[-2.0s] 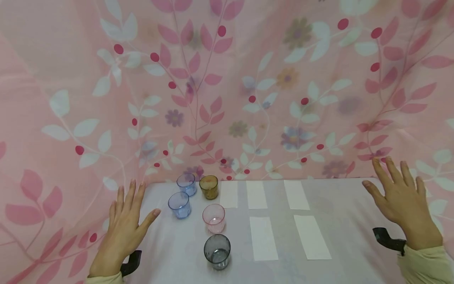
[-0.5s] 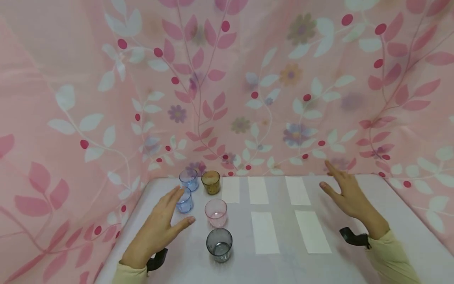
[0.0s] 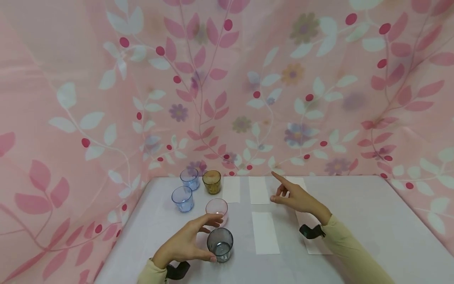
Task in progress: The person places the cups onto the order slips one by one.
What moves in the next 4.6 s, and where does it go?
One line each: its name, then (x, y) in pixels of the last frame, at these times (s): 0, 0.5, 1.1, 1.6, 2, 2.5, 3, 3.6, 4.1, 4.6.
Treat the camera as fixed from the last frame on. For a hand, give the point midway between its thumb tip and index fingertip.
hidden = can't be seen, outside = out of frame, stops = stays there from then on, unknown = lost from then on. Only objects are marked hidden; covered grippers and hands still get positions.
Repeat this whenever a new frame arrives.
dark gray transparent cup: (221, 245) (221, 245) (220, 245) (220, 245) (220, 245) (221, 245) (219, 238) (213, 202) (215, 178) (225, 177)
left hand: (219, 237) (222, 242) (222, 244) (222, 245) (223, 244) (223, 245) (220, 237) (211, 202) (214, 177) (225, 175)
right hand: (271, 186) (243, 186) (238, 190) stops

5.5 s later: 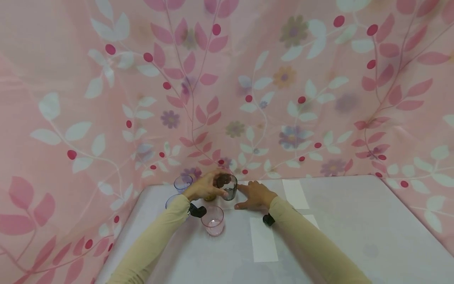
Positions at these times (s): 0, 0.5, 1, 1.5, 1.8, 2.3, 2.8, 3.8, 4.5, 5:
left hand: (228, 185) (229, 187) (228, 186) (227, 184) (226, 185) (226, 184) (226, 184) (207, 210) (213, 220) (214, 221)

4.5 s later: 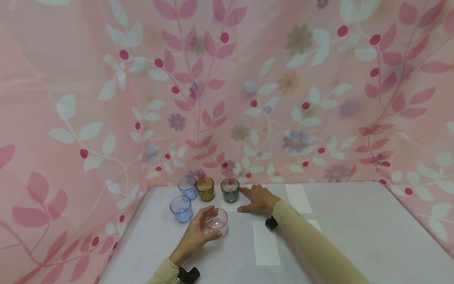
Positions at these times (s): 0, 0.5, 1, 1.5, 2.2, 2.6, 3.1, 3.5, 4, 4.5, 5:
pink transparent cup: (217, 222) (217, 222) (217, 222) (218, 223) (217, 223) (217, 223) (221, 217) (229, 201) (240, 183) (250, 182) (259, 184)
left hand: (217, 221) (218, 223) (217, 223) (217, 223) (217, 223) (217, 223) (222, 217) (230, 201) (240, 184) (251, 181) (259, 182)
right hand: (237, 200) (238, 199) (257, 187) (265, 196) stops

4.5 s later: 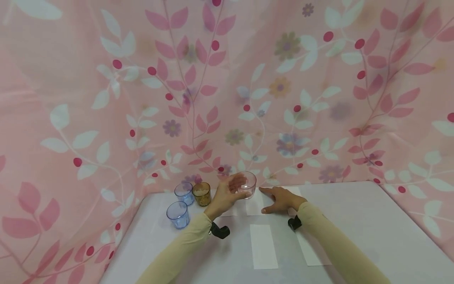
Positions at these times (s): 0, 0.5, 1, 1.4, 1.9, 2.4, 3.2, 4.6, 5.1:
pink transparent cup: (245, 185) (254, 187) (257, 191) stops
left hand: (246, 184) (254, 185) (258, 189) (255, 190) (254, 190) (253, 191) (249, 181) (178, 204) (179, 209)

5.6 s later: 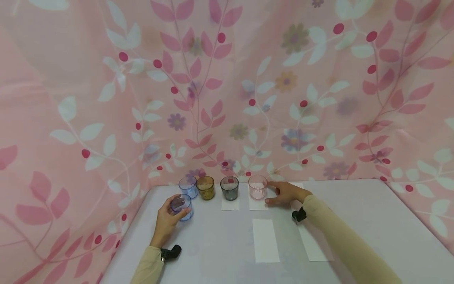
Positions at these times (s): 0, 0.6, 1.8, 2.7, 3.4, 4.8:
blue transparent cup: (182, 207) (182, 208) (182, 208) (182, 203) (216, 186) (280, 178)
left hand: (183, 204) (183, 204) (183, 205) (181, 202) (217, 186) (284, 177)
right hand: (265, 194) (275, 187) (304, 197) stops

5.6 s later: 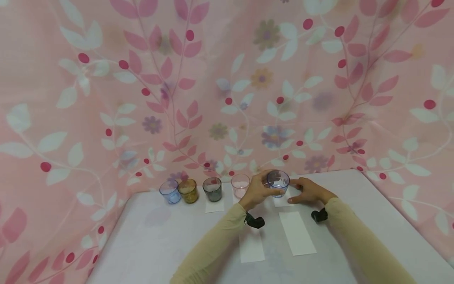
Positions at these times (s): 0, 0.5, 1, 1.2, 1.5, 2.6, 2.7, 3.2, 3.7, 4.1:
left hand: (281, 182) (283, 184) (284, 184) (284, 183) (284, 181) (279, 179) (277, 178) (271, 180) (242, 191) (187, 183)

